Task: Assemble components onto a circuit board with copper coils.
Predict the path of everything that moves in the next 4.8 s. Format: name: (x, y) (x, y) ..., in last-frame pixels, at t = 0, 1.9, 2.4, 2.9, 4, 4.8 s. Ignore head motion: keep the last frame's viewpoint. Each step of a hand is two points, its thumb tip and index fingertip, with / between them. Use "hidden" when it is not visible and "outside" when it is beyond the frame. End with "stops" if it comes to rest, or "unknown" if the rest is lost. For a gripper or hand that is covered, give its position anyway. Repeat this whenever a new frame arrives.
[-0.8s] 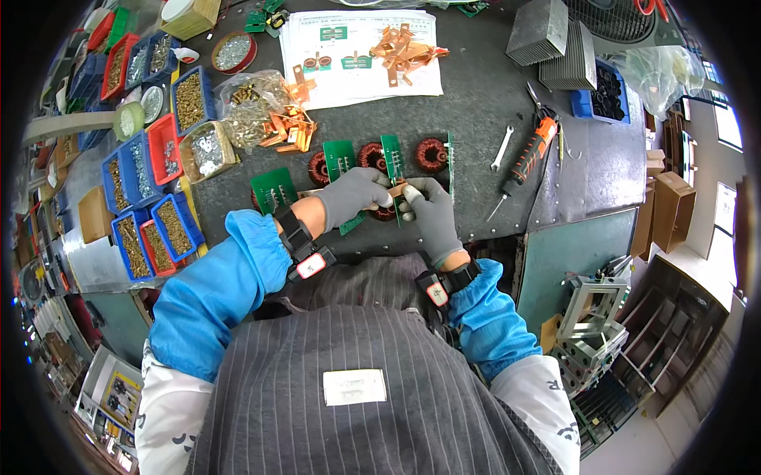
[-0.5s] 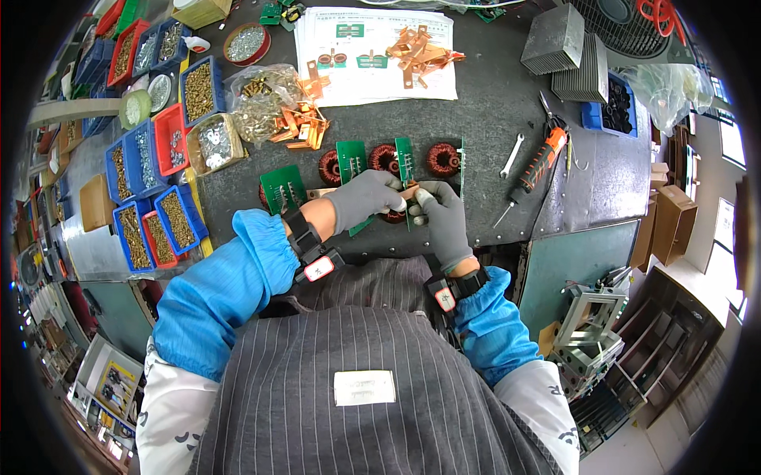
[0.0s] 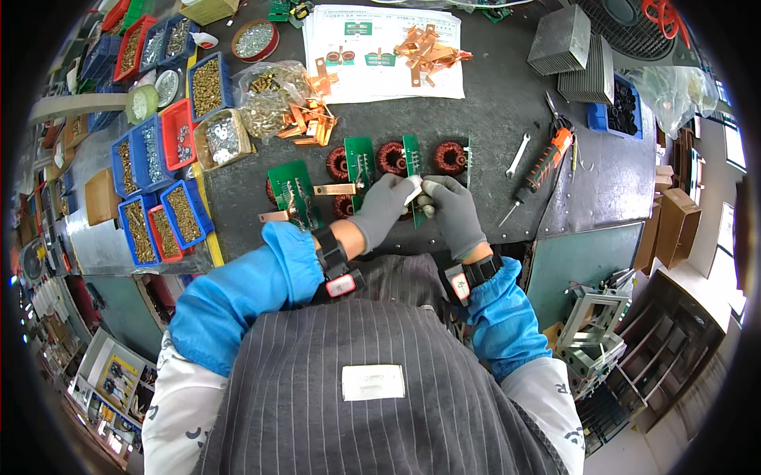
right hand: (428, 184)/(423, 182) (246, 123)/(239, 120) (238, 132)/(237, 134) (238, 134)/(238, 134) (431, 181)/(430, 172) (215, 95)/(209, 93)

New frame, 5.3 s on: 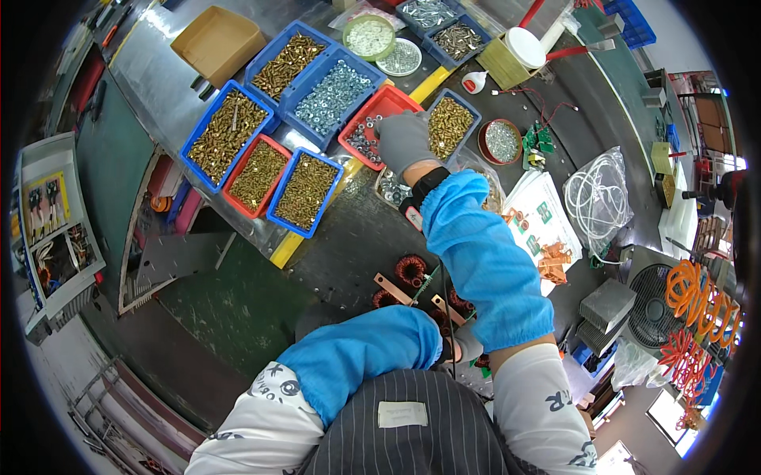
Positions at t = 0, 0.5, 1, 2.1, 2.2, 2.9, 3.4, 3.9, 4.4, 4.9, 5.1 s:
right hand: (382, 142)/(379, 136) (426, 167)/(423, 151) (488, 339)/(492, 331) (483, 329)/(486, 322) (484, 329)/(487, 323) (490, 322)/(490, 321) (487, 325)/(485, 323) (484, 324)/(482, 323) (488, 324)/(484, 324) (486, 324)/(482, 322) (486, 317)/(486, 317)

